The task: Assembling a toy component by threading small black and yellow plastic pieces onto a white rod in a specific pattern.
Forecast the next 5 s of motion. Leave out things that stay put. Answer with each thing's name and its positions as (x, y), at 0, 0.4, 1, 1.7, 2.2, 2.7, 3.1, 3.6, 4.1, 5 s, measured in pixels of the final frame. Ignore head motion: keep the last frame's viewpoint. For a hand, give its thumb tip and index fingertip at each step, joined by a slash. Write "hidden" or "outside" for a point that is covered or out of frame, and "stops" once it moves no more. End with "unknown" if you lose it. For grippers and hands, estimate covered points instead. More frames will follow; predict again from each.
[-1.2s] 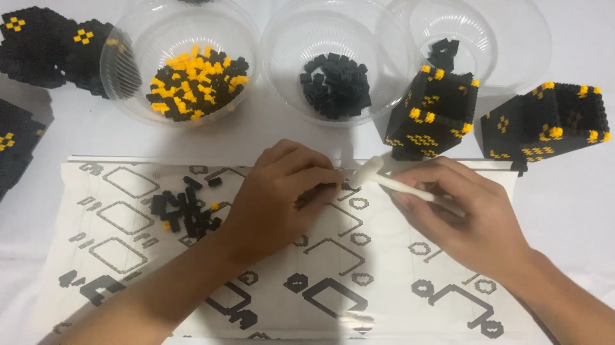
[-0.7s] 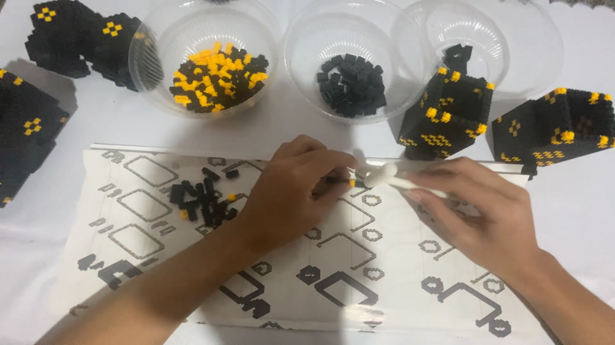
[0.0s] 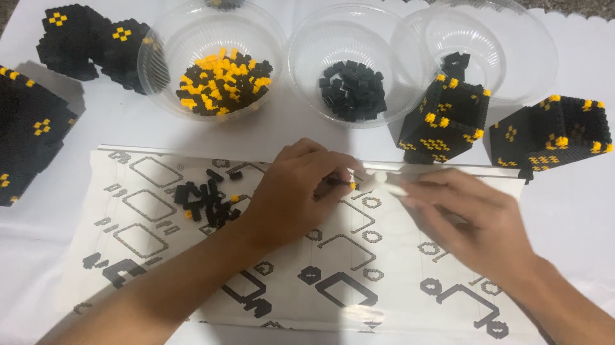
small white plastic hammer: (400, 191) (398, 185) (395, 189) (395, 188) (392, 188) (404, 182) (400, 187) (402, 185) (402, 187) (372, 219)
left hand: (343, 184)/(358, 169) (336, 194)/(350, 165) (331, 190)/(337, 168) (325, 194)/(339, 160) (325, 190)/(338, 162) (325, 191)/(335, 163) (326, 190)/(336, 163) (326, 189)/(337, 161) (326, 191)/(337, 162) (334, 193)/(340, 160)
right hand: (414, 207)/(403, 189) (415, 200)/(408, 189) (409, 208)/(396, 189) (406, 202)/(394, 184) (405, 205)/(390, 180) (424, 198)/(414, 189) (410, 202)/(412, 197) (424, 201)/(416, 187) (415, 205)/(416, 197) (384, 239)/(371, 225)

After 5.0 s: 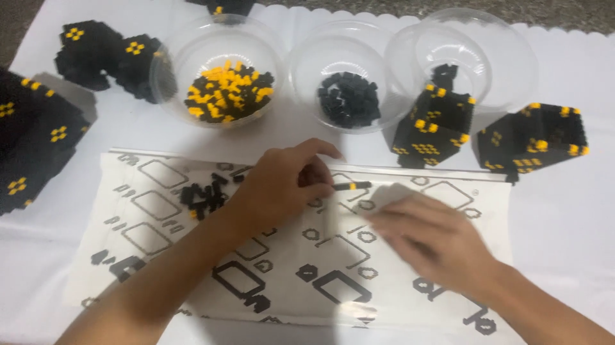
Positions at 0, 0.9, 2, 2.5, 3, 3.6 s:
small white plastic hammer: (367, 218) (351, 227) (351, 227) (351, 227) hidden hidden
black block strip with a yellow band: (352, 186) (381, 198) (367, 180) (351, 170) (369, 197) (361, 196)
left hand: (331, 193)/(337, 163) (353, 200)/(364, 173) (344, 185)/(354, 168) (332, 168)/(340, 153) (324, 205)/(349, 199) (298, 232)/(344, 212)
right hand: (377, 236)/(365, 222) (382, 224)/(376, 212) (370, 229)/(374, 186) (369, 228)/(362, 197) (288, 182)/(330, 175) (213, 180)/(204, 170)

